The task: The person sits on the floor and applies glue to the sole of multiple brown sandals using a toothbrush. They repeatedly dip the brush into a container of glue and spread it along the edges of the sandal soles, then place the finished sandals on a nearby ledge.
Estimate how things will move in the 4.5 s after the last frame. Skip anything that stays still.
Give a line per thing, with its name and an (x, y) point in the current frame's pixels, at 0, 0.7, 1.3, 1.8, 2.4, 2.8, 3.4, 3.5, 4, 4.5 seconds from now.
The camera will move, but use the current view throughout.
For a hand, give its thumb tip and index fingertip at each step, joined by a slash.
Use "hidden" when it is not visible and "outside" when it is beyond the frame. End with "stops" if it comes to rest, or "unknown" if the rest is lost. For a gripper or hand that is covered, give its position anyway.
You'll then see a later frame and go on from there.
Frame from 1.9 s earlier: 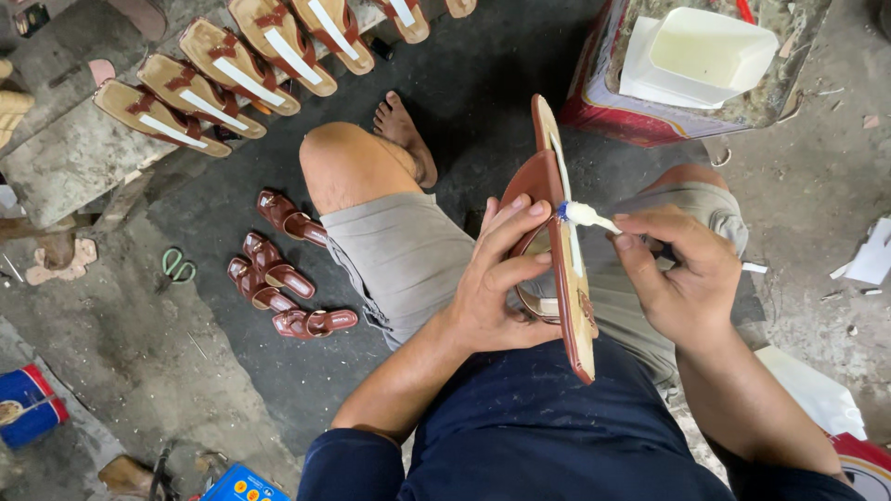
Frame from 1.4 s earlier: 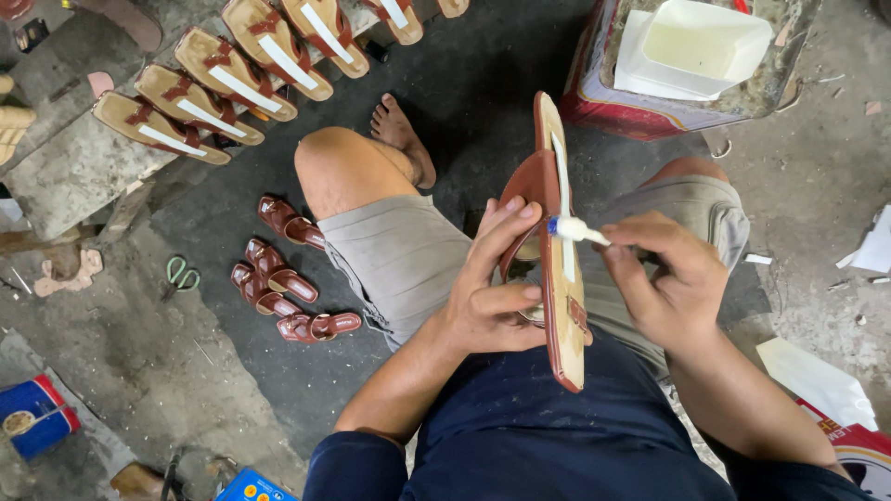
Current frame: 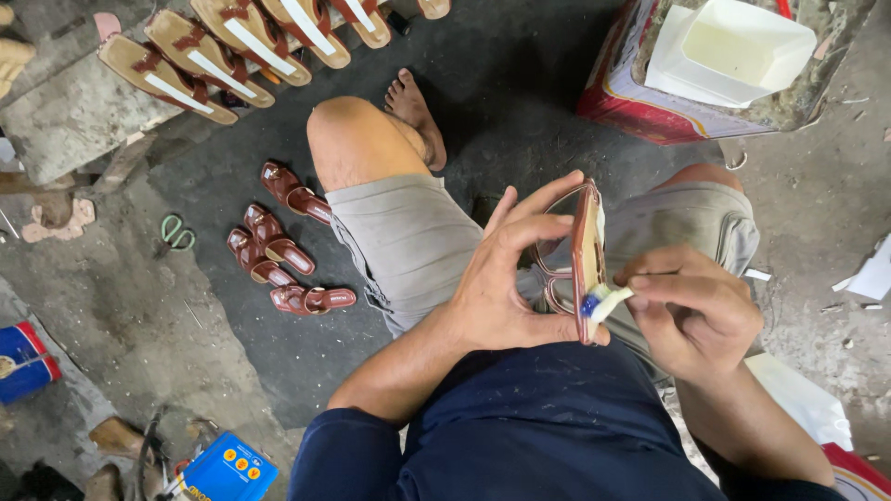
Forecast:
blue and white toothbrush: (620, 295) (645, 269) (639, 255) (648, 250) (644, 275) (646, 272) (650, 262) (647, 271) (636, 220) (708, 254)
brown sandal with tan sole: (582, 262) (596, 278) (575, 304) (567, 312) (565, 298) (563, 297) (564, 302) (567, 303) (555, 299) (570, 138)
left hand: (594, 342)/(562, 227) (589, 341)/(589, 219) (549, 315)/(585, 207) (528, 274)/(603, 251) (524, 261)/(588, 206) (519, 261)/(597, 223) (515, 270)/(586, 214) (522, 271)/(601, 225) (484, 225)/(599, 233) (437, 159)/(495, 133)
right hand: (638, 289)/(640, 278) (660, 264)/(671, 255) (652, 244)/(662, 242) (653, 244)/(667, 239) (676, 263)/(687, 260) (667, 266)/(676, 265) (685, 261)/(695, 257) (685, 263)/(696, 260) (660, 232)/(668, 235) (619, 268)/(617, 245)

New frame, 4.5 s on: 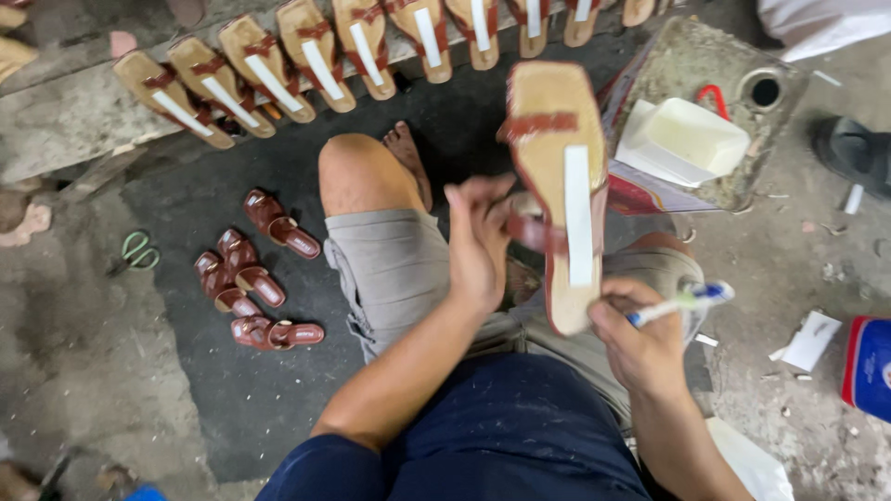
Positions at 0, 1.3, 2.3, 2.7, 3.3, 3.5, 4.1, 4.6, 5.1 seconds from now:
blue and white toothbrush: (675, 303) (757, 203) (601, 265) (586, 282) (584, 307) (586, 314) (591, 322) (583, 372) (717, 261)
brown sandal with tan sole: (560, 195) (525, 232) (560, 226) (554, 214) (539, 210) (548, 212) (534, 215) (518, 207) (595, 230)
left hand: (444, 200)/(493, 185) (492, 234)/(535, 242) (530, 257)/(564, 225) (516, 252)/(547, 209) (510, 253)/(535, 211) (517, 253)/(539, 207) (495, 236)/(527, 193) (481, 212)/(515, 184) (585, 276)/(581, 201)
right hand: (598, 312)/(597, 291) (774, 220)/(772, 206) (612, 266)/(617, 261) (598, 285)/(601, 276) (604, 311)/(605, 302) (608, 312)/(609, 305) (605, 314)/(610, 308) (551, 350)/(593, 325) (652, 252)/(671, 257)

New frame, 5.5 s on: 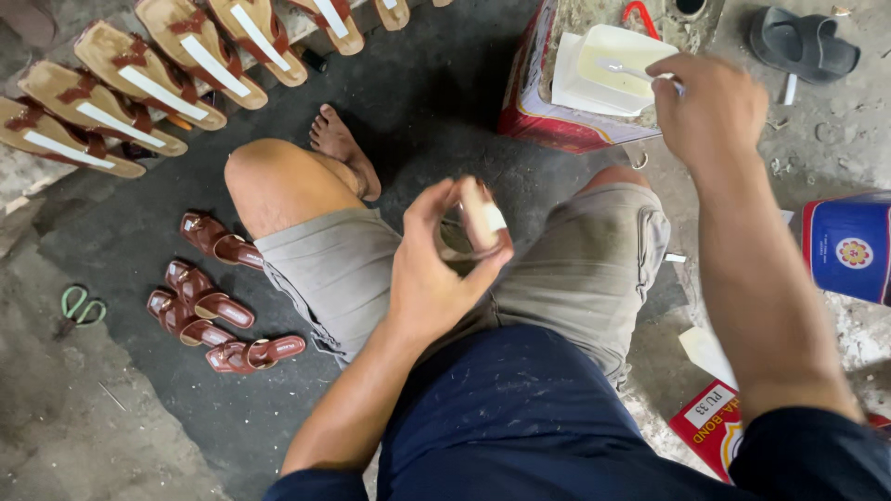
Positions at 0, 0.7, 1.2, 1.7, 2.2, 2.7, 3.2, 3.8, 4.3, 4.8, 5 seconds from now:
blue and white toothbrush: (645, 75) (638, 148) (536, 269) (538, 291) (568, 204) (568, 214) (561, 236) (552, 248) (548, 282) (541, 196) (542, 126)
brown sandal with tan sole: (476, 220) (469, 219) (481, 216) (475, 214) (520, 261) (508, 289) (480, 301) (459, 301) (470, 289) (494, 199) (512, 237)
left hand: (505, 254)/(440, 182) (494, 251)/(452, 221) (491, 257)/(472, 266) (493, 254)/(470, 241) (513, 298)/(505, 225) (501, 289)/(500, 210) (482, 276)/(489, 196) (471, 270)/(479, 191) (465, 252)/(473, 189) (468, 240)/(422, 177) (522, 306)/(490, 218)
right hand: (659, 84)/(655, 74) (652, 155)/(649, 142) (544, 278)/(541, 261) (546, 296)/(549, 283) (577, 222)/(582, 209) (574, 224)/(580, 208) (572, 237)/(578, 230) (560, 241)/(572, 232) (561, 273)/(567, 273) (548, 217)/(506, 193) (578, 236)/(519, 187)

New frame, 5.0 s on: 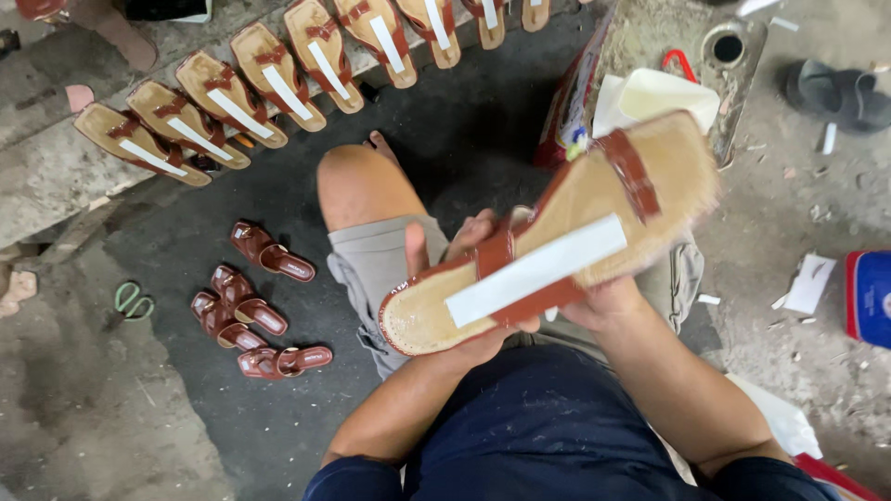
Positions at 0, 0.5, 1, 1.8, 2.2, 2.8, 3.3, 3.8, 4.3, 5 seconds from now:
blue and white toothbrush: (574, 156) (623, 71) (451, 126) (448, 149) (436, 144) (446, 156) (632, 224) (716, 104) (742, 121) (610, 251)
brown sandal with tan sole: (550, 244) (469, 220) (230, 189) hidden hidden (122, 156) stops
brown sandal with tan sole: (271, 252) (271, 252) (271, 252) (271, 252) (271, 252) (283, 219) (480, 227) (545, 307) (517, 247) (569, 248)
left hand: (547, 316)/(525, 231) (487, 334)/(449, 252) (355, 239)/(241, 194) unknown
right hand: (602, 254)/(548, 209) (599, 154)/(558, 139) (438, 157)/(438, 140) (434, 217)/(440, 193) (421, 212)/(430, 189) (418, 227)/(424, 190) (562, 301)/(600, 251) (727, 118)/(726, 102) (757, 131)/(764, 132) (625, 265)/(627, 248)

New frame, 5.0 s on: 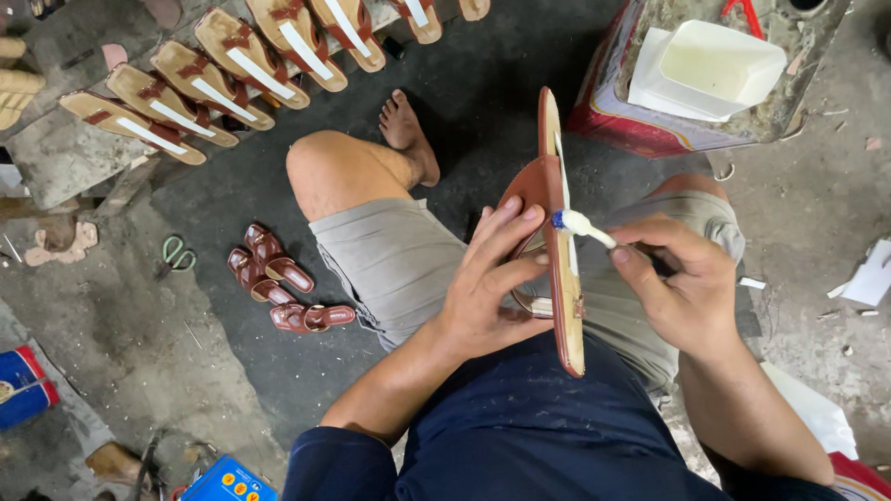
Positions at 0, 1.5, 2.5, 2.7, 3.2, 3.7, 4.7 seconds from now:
blue and white toothbrush: (601, 237) (598, 299) (608, 286) (617, 270) (625, 272) (631, 256) (627, 293)
brown sandal with tan sole: (558, 231) (542, 226) (566, 275) (576, 288) (585, 311) (569, 316) (564, 312)
left hand: (564, 315)/(542, 260) (566, 300)/(524, 224) (570, 345)/(549, 221) (570, 355)/(565, 234) (562, 338)/(567, 228) (514, 281)/(552, 218) (500, 255)/(549, 205)
right hand: (616, 251)/(619, 235) (606, 298)/(614, 289) (619, 282)/(628, 274) (625, 268)/(634, 261) (638, 261)/(644, 254) (644, 250)/(660, 243) (638, 280)/(645, 274)

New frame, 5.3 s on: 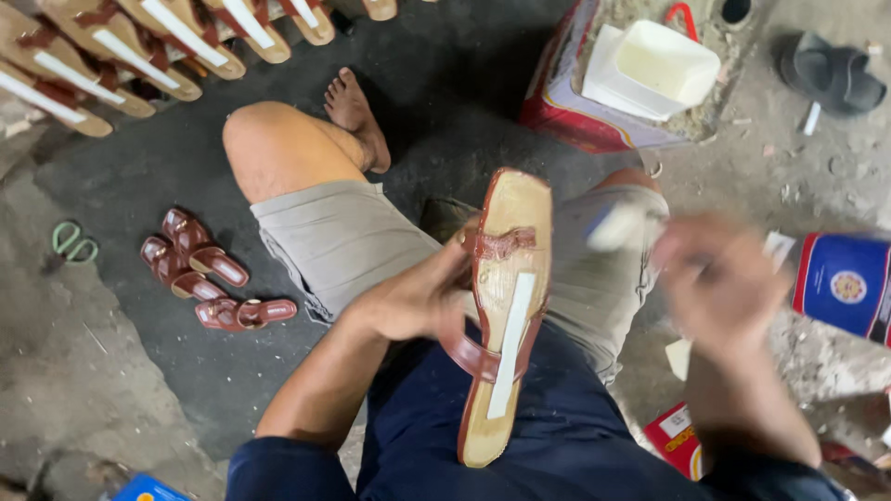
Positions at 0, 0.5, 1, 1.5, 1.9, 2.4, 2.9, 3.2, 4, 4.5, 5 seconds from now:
blue and white toothbrush: (647, 234) (632, 228) (618, 223) (570, 257) (572, 270) (579, 270) (582, 288) (583, 279) (628, 339) (667, 218) hidden
brown sandal with tan sole: (503, 315) (484, 252) (510, 249) (522, 269) (507, 245) (505, 241) (483, 222) (485, 219) (495, 195) (552, 195) (480, 213)
left hand: (469, 296)/(513, 222) (476, 260)/(440, 193) (506, 289)/(469, 163) (519, 321)/(481, 172) (516, 300)/(449, 156) (522, 310)/(448, 163) (513, 284)/(420, 157) (512, 283)/(419, 156) (491, 223)/(424, 141) (544, 232)/(533, 154) (502, 252)/(450, 175)
right hand: (661, 242)/(663, 237) (674, 89)/(674, 78) (631, 229)/(628, 216) (582, 255)/(584, 244) (584, 270)/(587, 257) (601, 272)/(603, 261) (602, 288)/(602, 277) (600, 280)/(607, 273) (583, 323)/(609, 291) (639, 224)/(649, 207) (665, 85)/(660, 76)

